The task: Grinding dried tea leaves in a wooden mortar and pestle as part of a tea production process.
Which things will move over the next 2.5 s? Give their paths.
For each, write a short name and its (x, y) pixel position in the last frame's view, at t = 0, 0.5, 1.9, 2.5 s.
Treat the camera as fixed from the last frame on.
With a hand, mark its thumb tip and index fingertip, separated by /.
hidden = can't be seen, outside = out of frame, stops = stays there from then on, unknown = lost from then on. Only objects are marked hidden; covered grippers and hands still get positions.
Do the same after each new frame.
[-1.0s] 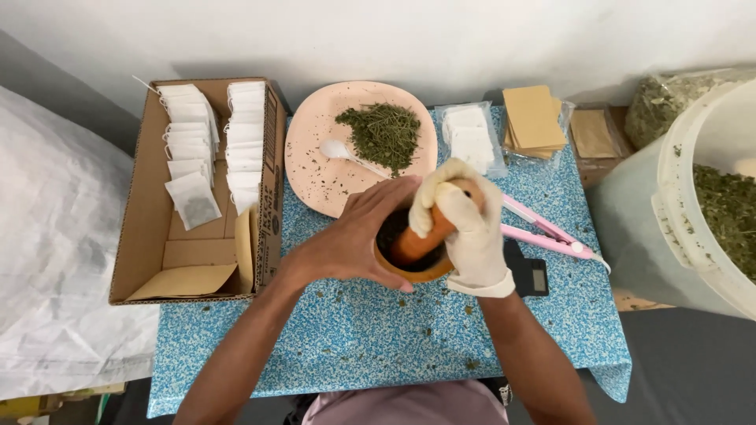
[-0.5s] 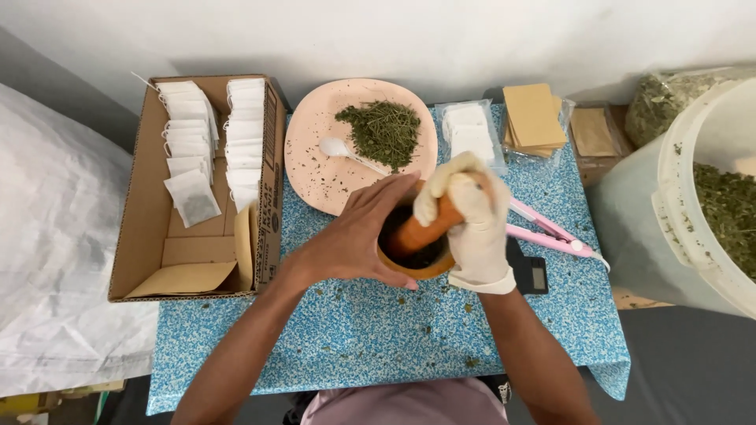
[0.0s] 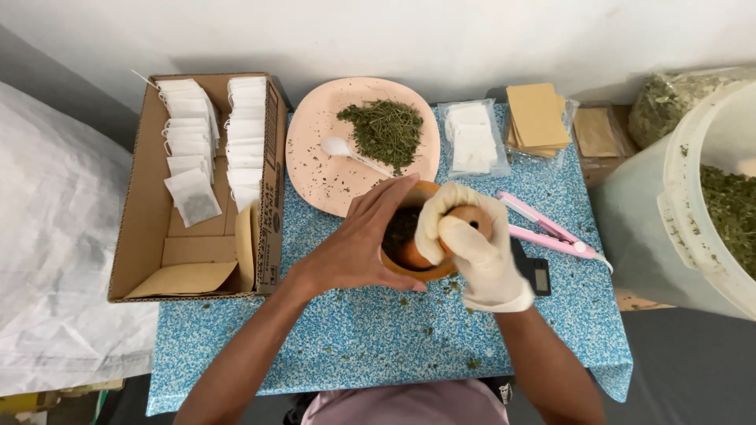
wooden pestle: (443, 237) (448, 191) (449, 204) (440, 196)
right hand: (430, 224)/(426, 236) (455, 148)/(443, 168) (496, 134)/(476, 160) (483, 130)/(458, 156)

